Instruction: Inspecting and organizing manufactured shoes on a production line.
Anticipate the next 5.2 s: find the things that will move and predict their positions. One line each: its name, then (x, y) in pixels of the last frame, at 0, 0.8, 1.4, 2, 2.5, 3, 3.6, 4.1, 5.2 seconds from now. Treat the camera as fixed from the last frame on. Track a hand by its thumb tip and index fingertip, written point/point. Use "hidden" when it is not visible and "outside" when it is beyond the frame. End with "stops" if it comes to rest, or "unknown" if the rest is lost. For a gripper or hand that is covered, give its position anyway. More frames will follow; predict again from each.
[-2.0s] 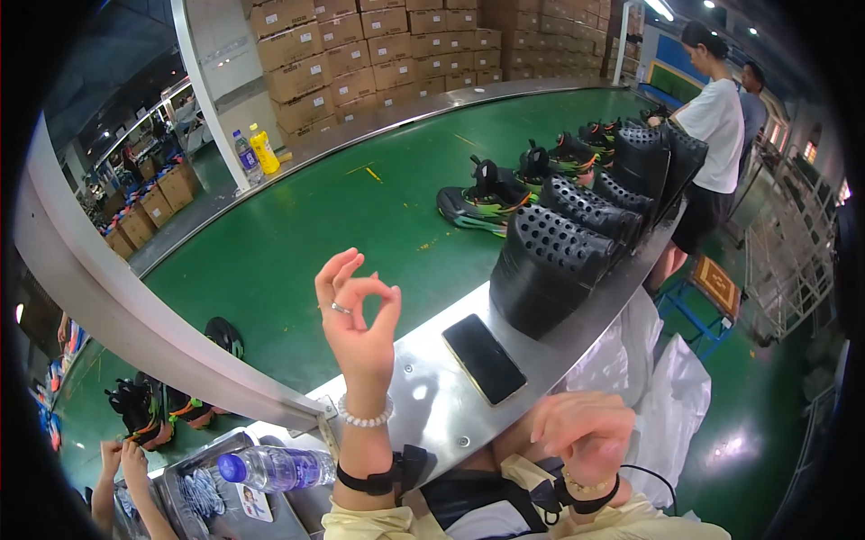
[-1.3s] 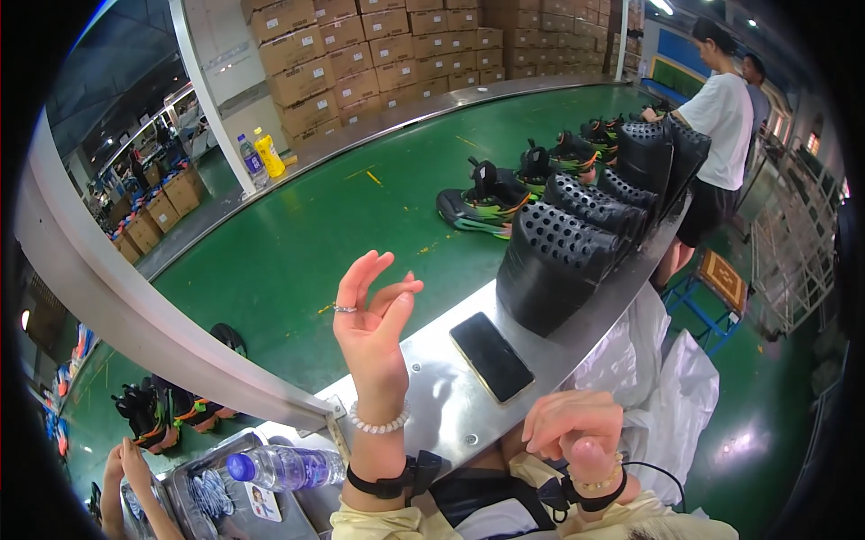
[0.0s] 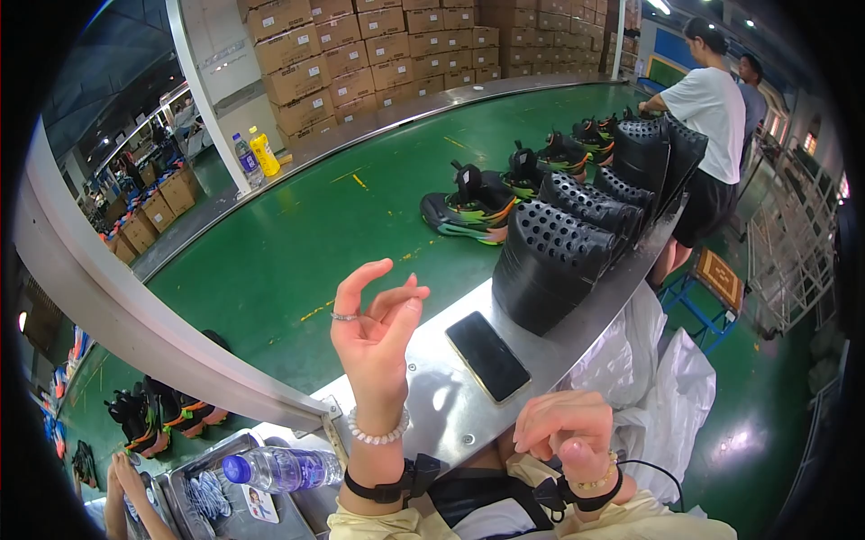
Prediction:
left hand: (413, 301)/(383, 263) (415, 305)/(383, 266) (411, 371)/(382, 386) (242, 385)/(265, 277) (266, 389)/(295, 278) (261, 340)/(298, 274) (247, 363)/(269, 287) unknown
right hand: (551, 451)/(523, 444) (547, 452)/(521, 445) (540, 418)/(499, 424) (525, 408)/(492, 424) (518, 416)/(431, 379) (485, 432)/(448, 324) (522, 302)/(510, 365) (614, 450)/(482, 482) outside/(454, 488)

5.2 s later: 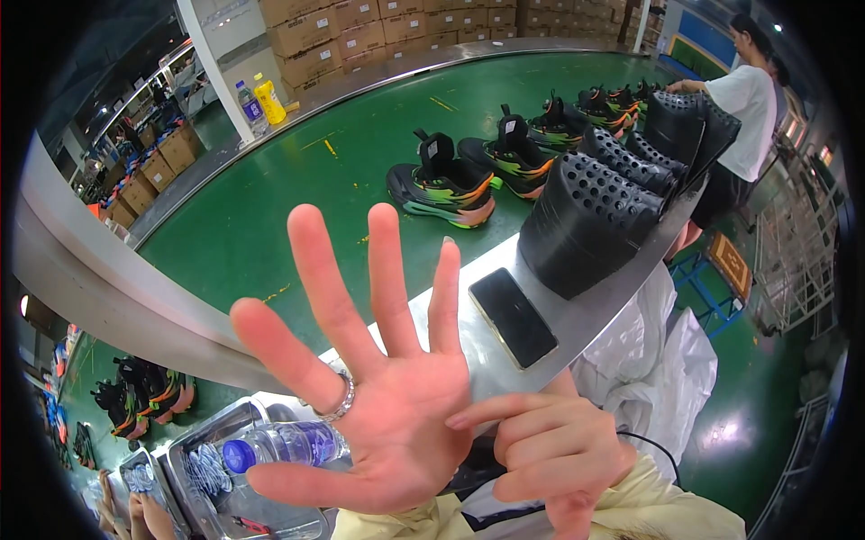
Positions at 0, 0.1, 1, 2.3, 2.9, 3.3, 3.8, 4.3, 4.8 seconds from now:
right hand: outside/(516, 487) outside/(506, 484) (487, 410)/(488, 401) (547, 476)/(547, 435) (572, 459)/(561, 417) (584, 451)/(567, 410) (526, 349)/(544, 336) (543, 322)/(556, 308) (549, 323)/(565, 307)

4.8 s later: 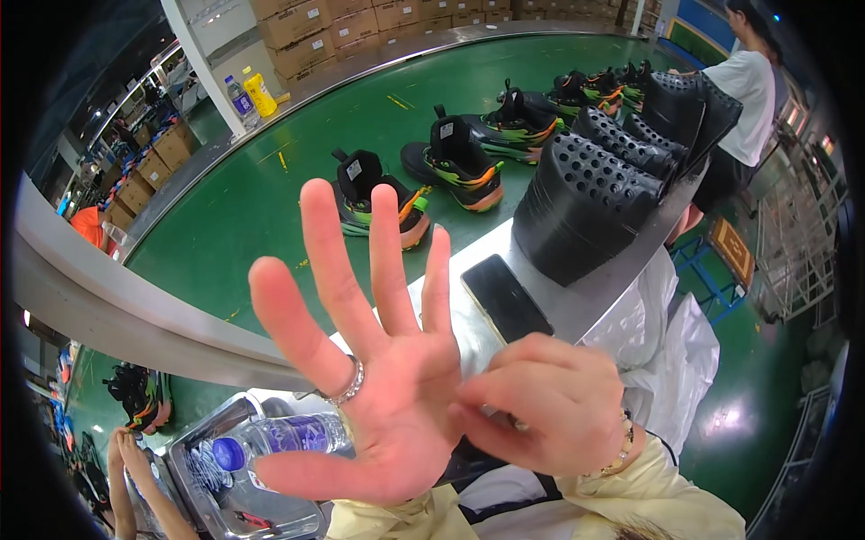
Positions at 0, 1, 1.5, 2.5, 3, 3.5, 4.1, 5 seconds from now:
black sneaker with green and orange trim: (370, 200) (370, 200) (370, 200) (325, 219) (360, 234) (326, 257) (307, 238) (306, 251)
black perforated plastic shoe insert: (600, 177) (600, 177) (600, 177) (610, 184) (576, 135) hidden hidden hidden
right hand: (459, 401)/(472, 392) (479, 378)/(480, 365) (471, 408)/(472, 394) (643, 215)/(672, 190) (635, 199)/(670, 170) (345, 237)/(365, 217) (338, 232)/(350, 235) (659, 175)/(662, 147)

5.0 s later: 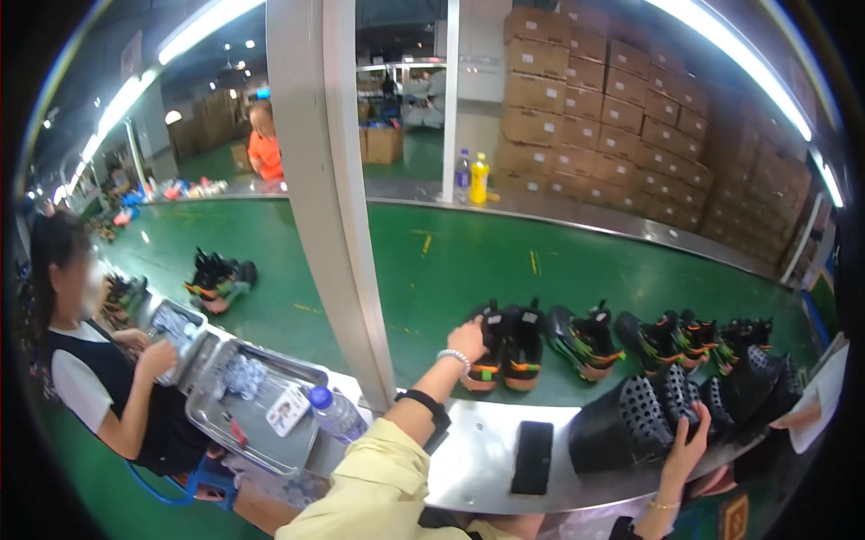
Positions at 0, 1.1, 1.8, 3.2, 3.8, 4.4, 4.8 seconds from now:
black sneaker with green and orange trim: (485, 347) (405, 328) stops
black sneaker with green and orange trim: (523, 346) (507, 335) (492, 332) (454, 327) stops
black sneaker with green and orange trim: (584, 342) (584, 342) (584, 342) (584, 342) (532, 344) (522, 351) (508, 352)
black perforated plastic shoe insert: (679, 400) (554, 344) hidden hidden hidden hidden hidden
black perforated plastic shoe insert: (642, 416) (642, 416) (642, 416) (642, 416) (638, 412) (539, 356) hidden
left hand: (483, 347)/(477, 321) (505, 373)/(499, 357) (499, 380)/(492, 363) (508, 371)/(511, 348) (539, 370)/(528, 366) (529, 318)/(518, 326) (518, 321)/(506, 329)
right hand: (684, 418)/(698, 402) (551, 361)/(577, 350) (499, 348)/(503, 346) (651, 394)/(669, 400) (627, 443)/(662, 448) (538, 365)/(569, 367) (512, 341)/(533, 341)

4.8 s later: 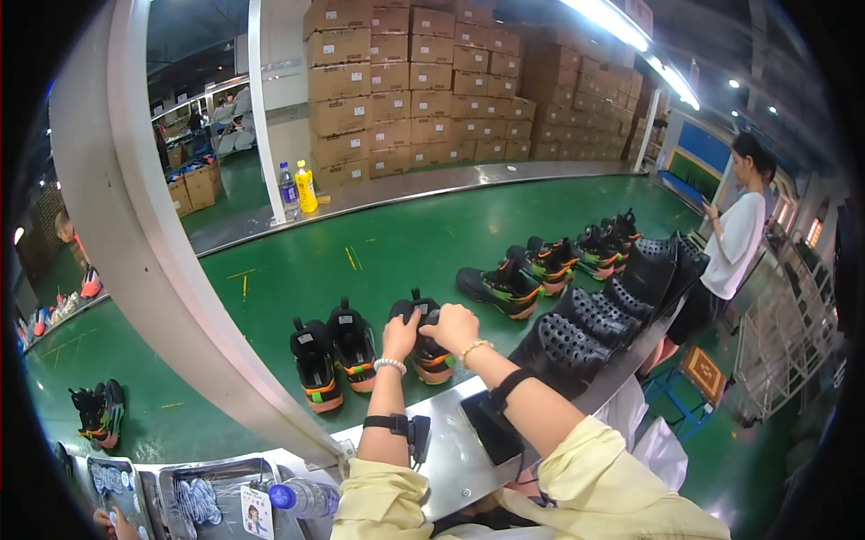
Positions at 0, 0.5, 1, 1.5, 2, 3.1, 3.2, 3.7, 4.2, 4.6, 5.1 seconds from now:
black sneaker with green and orange trim: (424, 342) (421, 335) (416, 344) (424, 336) (399, 340) (367, 339) stops
black sneaker with green and orange trim: (500, 288) (500, 288) (500, 288) (500, 288) (500, 288) (491, 305) (468, 323) (454, 332) (440, 342) (428, 345) (426, 340)
black perforated plastic shoe insert: (595, 319) (595, 319) (595, 319) (595, 319) (595, 319) (595, 319) (595, 319) (599, 315) (458, 322) (425, 324) hidden
left hand: (419, 308)/(409, 320) (417, 305)/(406, 318) (410, 316)/(404, 321) (427, 329)/(410, 315) (383, 326)/(384, 325) (493, 326)/(478, 323) (466, 347)/(449, 344) (433, 327)/(420, 300) (422, 312)/(416, 311) (420, 317)/(413, 320) (419, 318)/(410, 325)
right hand: (424, 330)/(443, 321) (416, 344)/(431, 341) (411, 346)/(420, 343) (668, 505)/(659, 518) (726, 481)/(713, 474) (695, 362)/(686, 342) (663, 317)/(667, 301) (603, 342)/(622, 318) (472, 344)/(495, 319) (421, 342)/(441, 321) (426, 343)/(436, 335)

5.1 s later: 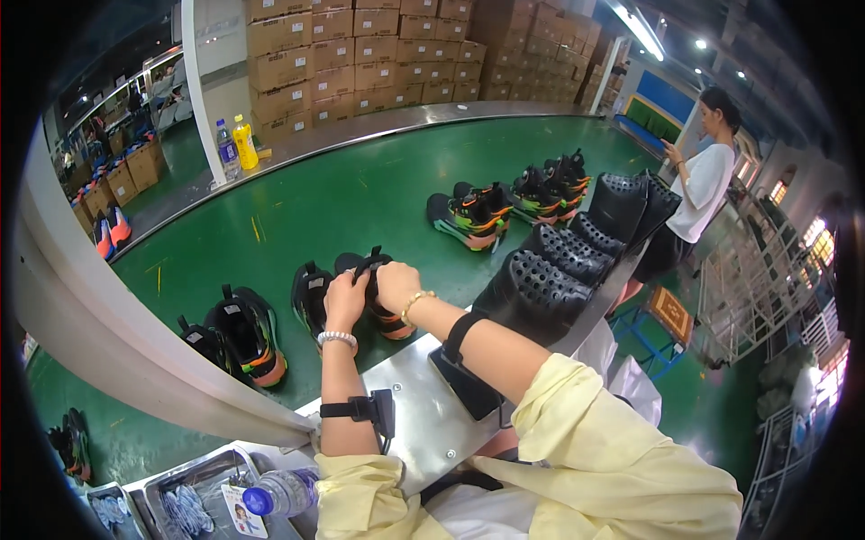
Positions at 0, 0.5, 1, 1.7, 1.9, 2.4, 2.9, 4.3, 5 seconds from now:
black sneaker with green and orange trim: (378, 294) (370, 294) (392, 295) hidden hidden hidden hidden (271, 323) (271, 323)
pair of black sneakers with green and orange trim: (538, 196) (538, 196) (538, 196) (538, 196) (557, 198) (534, 198) (516, 197) (411, 256) (411, 256)
black perforated plastic shoe insert: (547, 282) (547, 282) (547, 282) (547, 282) (547, 282) (547, 282) (547, 282) (544, 283) (465, 282)
left hand: (368, 270)/(359, 279) (353, 275)/(347, 278) (381, 291)/(365, 272) (541, 193)/(544, 174) (575, 214)/(572, 197) (556, 229)/(537, 219) (513, 225)/(493, 216) (333, 336)/(333, 340) (363, 284)/(347, 273)
right hand: (378, 297)/(388, 286) (363, 295)/(373, 291) (386, 353)/(390, 326) (630, 291)/(624, 289) (579, 325)/(573, 326) (573, 319)/(571, 318) (568, 322)/(564, 324) (558, 311)/(590, 296) (493, 301)/(531, 285)

